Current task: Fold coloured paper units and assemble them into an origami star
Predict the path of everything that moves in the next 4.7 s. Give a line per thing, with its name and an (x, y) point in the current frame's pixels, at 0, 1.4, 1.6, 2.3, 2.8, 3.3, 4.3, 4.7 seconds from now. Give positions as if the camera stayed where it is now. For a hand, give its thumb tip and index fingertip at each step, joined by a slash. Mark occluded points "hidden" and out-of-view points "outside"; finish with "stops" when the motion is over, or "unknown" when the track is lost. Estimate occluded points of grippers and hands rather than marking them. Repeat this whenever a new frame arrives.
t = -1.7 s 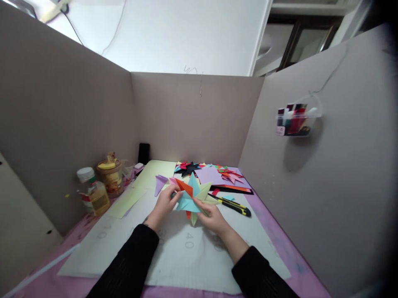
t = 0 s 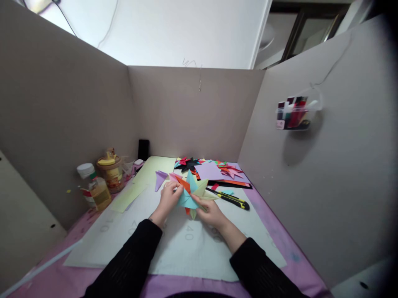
multicoloured origami star: (192, 194) (194, 190) (192, 191) (191, 191) (194, 190) (206, 179) (198, 184) (196, 186)
left hand: (182, 186)/(182, 191) (187, 187)/(181, 179) (190, 191)/(189, 187) (190, 191)/(188, 187) (169, 176)/(180, 180) (194, 205)/(198, 195) (207, 212)/(207, 193) (199, 199)/(194, 180)
right hand: (197, 210)/(189, 194) (196, 205)/(194, 189) (196, 207)/(193, 190) (195, 208)/(192, 191) (196, 205)/(194, 189) (207, 195)/(206, 180) (194, 205)/(192, 189) (197, 207)/(192, 192)

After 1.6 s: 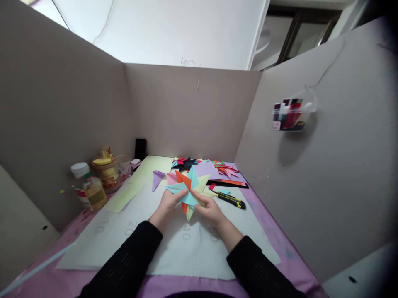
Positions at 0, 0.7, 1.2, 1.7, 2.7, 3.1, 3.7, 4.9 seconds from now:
multicoloured origami star: (190, 190) (188, 191) (192, 189) (204, 179) (196, 183) (194, 186) (197, 185) (199, 182)
left hand: (187, 190)/(186, 187) (187, 191)/(185, 187) (167, 176)/(178, 180) (191, 205)/(195, 195) (204, 212)/(205, 193) (196, 199)/(191, 180) (176, 185)/(175, 174) (172, 179)/(169, 176)
right hand: (193, 207)/(190, 190) (193, 208)/(189, 191) (194, 205)/(192, 189) (204, 195)/(203, 180) (192, 205)/(189, 189) (194, 206)/(189, 191) (200, 202)/(196, 185) (201, 199)/(199, 184)

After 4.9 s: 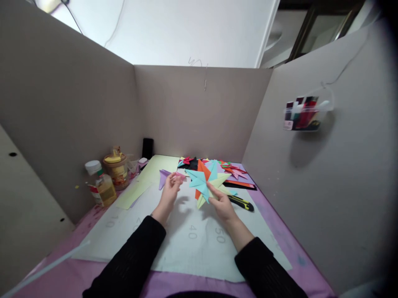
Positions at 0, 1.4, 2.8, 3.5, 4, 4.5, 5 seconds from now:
multicoloured origami star: (206, 182) (215, 177) (211, 178) (211, 178) (207, 180) stops
pink folded paper unit: (179, 178) (178, 181) (194, 194) stops
left hand: (179, 178)/(175, 175) (184, 181)/(177, 174) (193, 187)/(192, 188) (194, 187)/(193, 189) (193, 185)/(190, 188) (194, 185)/(191, 188) (194, 185)/(192, 185)
right hand: (208, 199)/(206, 184) (216, 193)/(215, 178) (211, 197)/(209, 182) (211, 196)/(209, 181) (208, 198)/(206, 183) (208, 198)/(206, 183) (206, 200)/(203, 185)

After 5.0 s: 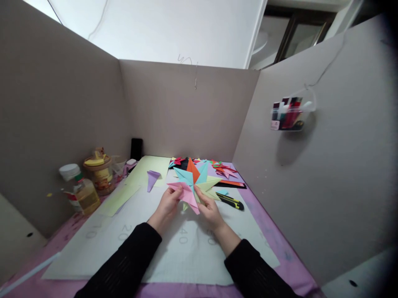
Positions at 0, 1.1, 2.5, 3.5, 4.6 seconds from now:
multicoloured origami star: (195, 182) (184, 183) (190, 188) (187, 193) (191, 188)
pink folded paper unit: (186, 195) (175, 192) (182, 197) (178, 203) (182, 195)
left hand: (184, 187)/(182, 187) (175, 183)/(168, 181) (180, 185)/(175, 182) (173, 182)/(171, 175) (180, 186)/(180, 186)
right hand: (196, 203)/(193, 187) (198, 200)/(190, 191) (188, 206)/(187, 191) (189, 210)/(184, 196) (189, 207)/(187, 191)

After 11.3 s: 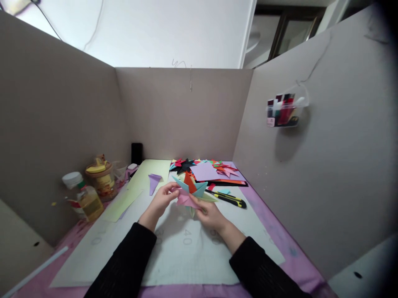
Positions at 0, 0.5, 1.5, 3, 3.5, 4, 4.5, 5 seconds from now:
left hand: (181, 191)/(182, 187) (178, 187)/(178, 184) (180, 189)/(179, 186) (177, 187)/(181, 187) (172, 185)/(174, 185) (177, 185)/(173, 187) (179, 187)/(173, 183) (179, 187)/(172, 179)

